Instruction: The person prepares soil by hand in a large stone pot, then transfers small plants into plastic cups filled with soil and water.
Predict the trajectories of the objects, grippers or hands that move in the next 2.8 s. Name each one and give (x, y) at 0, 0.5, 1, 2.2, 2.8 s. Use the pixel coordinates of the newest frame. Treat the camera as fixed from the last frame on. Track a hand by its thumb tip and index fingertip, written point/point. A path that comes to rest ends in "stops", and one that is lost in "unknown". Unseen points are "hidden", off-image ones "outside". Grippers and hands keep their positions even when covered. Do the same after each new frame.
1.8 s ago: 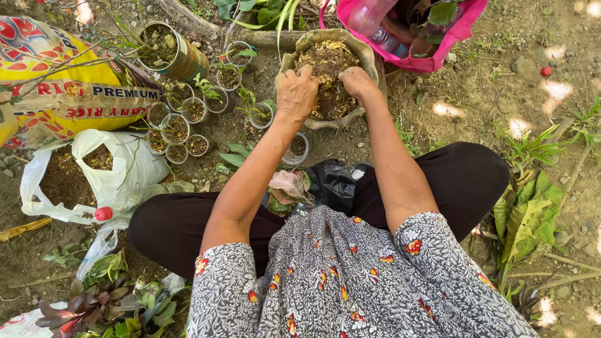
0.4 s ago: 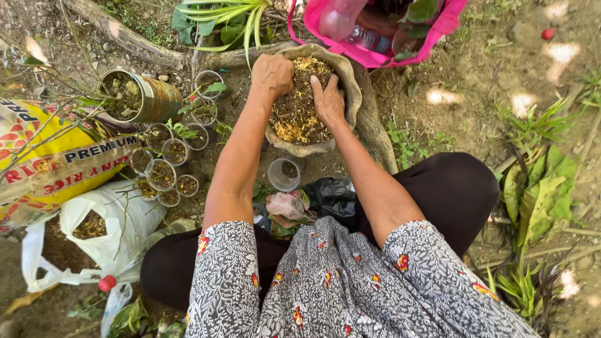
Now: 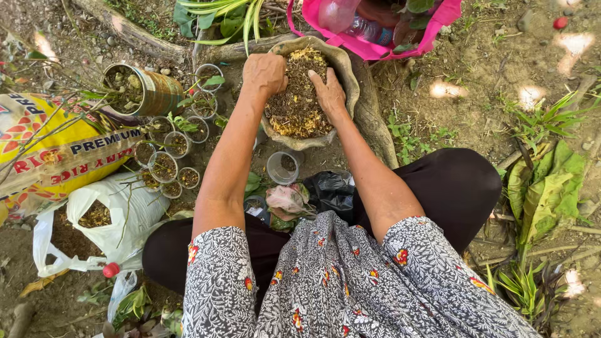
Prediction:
left hand: (279, 76)/(273, 75) (272, 71)/(268, 77) (270, 102)/(267, 106) (298, 112)/(299, 110) (284, 94)/(285, 92)
right hand: (312, 73)/(329, 66) (305, 73)/(302, 70) (311, 79)/(318, 74) (319, 92)/(324, 77) (318, 89)/(323, 70)

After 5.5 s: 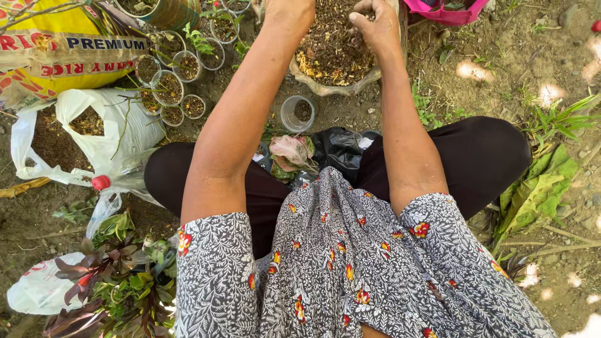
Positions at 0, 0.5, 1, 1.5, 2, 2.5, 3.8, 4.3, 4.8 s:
small trowel with gray-green handle: hidden hidden hidden hidden outside hidden (307, 8) hidden hidden
left hand: (299, 3)/(294, 4) (292, 38)/(293, 44) (303, 37)/(305, 40) (304, 51)/(298, 49) (311, 13)/(311, 14) (327, 67)/(323, 70) (289, 6)/(288, 5) outside outside
right hand: (351, 20)/(358, 9) (352, 37)/(356, 15) (347, 28)/(354, 22) (337, 29)/(359, 28) (347, 30)/(356, 19) (362, 65)/(352, 19) (329, 28)/(326, 24) (314, 29)/(314, 27) (362, 14)/(364, 10)

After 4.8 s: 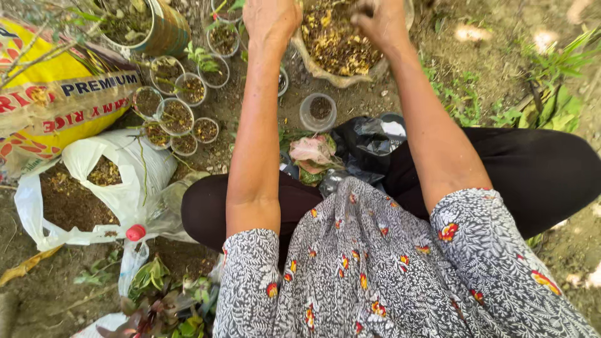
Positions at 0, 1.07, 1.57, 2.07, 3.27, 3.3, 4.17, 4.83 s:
clear plastic cup: (318, 112) (318, 112) (318, 112) (318, 112) outside outside outside outside
right hand: (356, 14)/(357, 10) (417, 17)/(413, 10) (358, 72)/(364, 48) (343, 66)/(341, 54) (374, 22)/outside (381, 14)/outside (377, 10)/outside (375, 35)/outside

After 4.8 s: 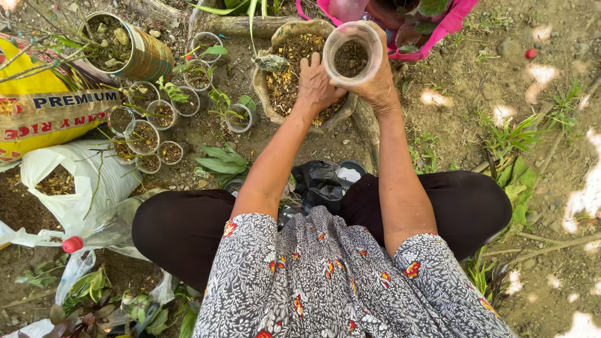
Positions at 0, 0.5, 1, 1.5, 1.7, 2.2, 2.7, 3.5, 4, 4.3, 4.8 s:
clear plastic cup: (352, 54) (351, 54) (325, 67) (325, 69) (327, 66) (324, 66) (324, 64) (320, 66) (328, 67) (325, 64) (323, 70)
left hand: (345, 88)/(334, 61) (312, 46)/(310, 40) (313, 35)/(315, 32) (321, 45)/(327, 48) (313, 63)/(313, 58) (316, 65)/(316, 57) (311, 66)/(317, 58) (308, 61)/(312, 68) (321, 82)/(324, 84) (323, 78)/(321, 77) (319, 64)/(315, 65)
right hand: (328, 88)/(362, 21) (329, 86)/(356, 28) (308, 98)/(329, 38) (307, 98)/(328, 38) (306, 93)/(329, 36) (303, 96)/(323, 35) (304, 95)/(321, 34) (303, 96)/(318, 35) (305, 99)/(319, 33) (304, 97)/(322, 33) (301, 101)/(319, 39)

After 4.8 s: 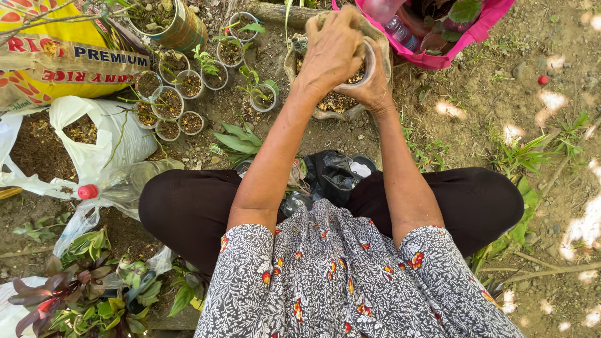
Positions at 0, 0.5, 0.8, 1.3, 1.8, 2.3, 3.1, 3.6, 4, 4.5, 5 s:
clear plastic cup: (360, 63) (361, 63) (349, 59) (359, 60) (358, 61) (358, 63) (356, 62) (360, 63) (354, 61) (383, 41) (365, 42)
left hand: (357, 56)/(354, 56) (358, 59)/(358, 57) (445, 57)/(442, 54) (336, 57)/(337, 54) (343, 62)/(344, 65) (332, 74)/(337, 74) (334, 49)/(343, 49) (336, 72)/(341, 74) (336, 38)/(339, 39) (330, 76)/(336, 81) (321, 78)/(336, 72)
right hand: (330, 90)/(360, 34) (331, 87)/(365, 36) (334, 87)/(367, 40) (334, 83)/(363, 36) (331, 81)/(359, 35) (330, 89)/(362, 34) (336, 89)/(357, 37) (338, 93)/(350, 37) (336, 92)/(357, 33) (358, 68)/(397, 19) (345, 69)/(384, 15)

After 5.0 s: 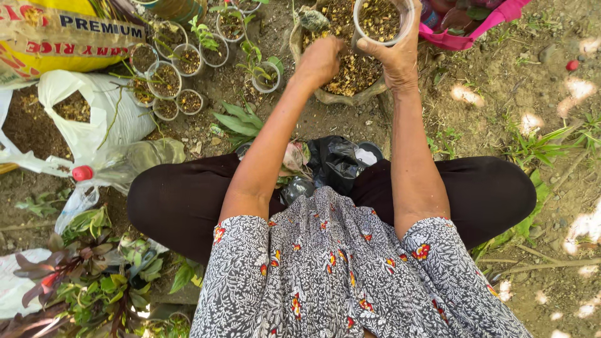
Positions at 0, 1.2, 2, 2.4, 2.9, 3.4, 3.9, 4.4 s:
clear plastic cup: (382, 19) (268, 113) (272, 106) (262, 107) (255, 108) (258, 120) stops
left hand: (329, 56)/(345, 51) (249, 114)/(258, 109) (269, 107)/(260, 106) (258, 112)/(253, 108) (248, 115)/(243, 112) (244, 121)/(244, 117) (107, 138)/(109, 130) (97, 177)/(92, 171)
right hand: (357, 48)/outside (278, 114)/(279, 99) (281, 109)/(281, 91) (267, 105)/(272, 95) (269, 99)/(275, 71) (265, 104)/(268, 85) (160, 152)/(158, 137) (193, 144)/(198, 131)

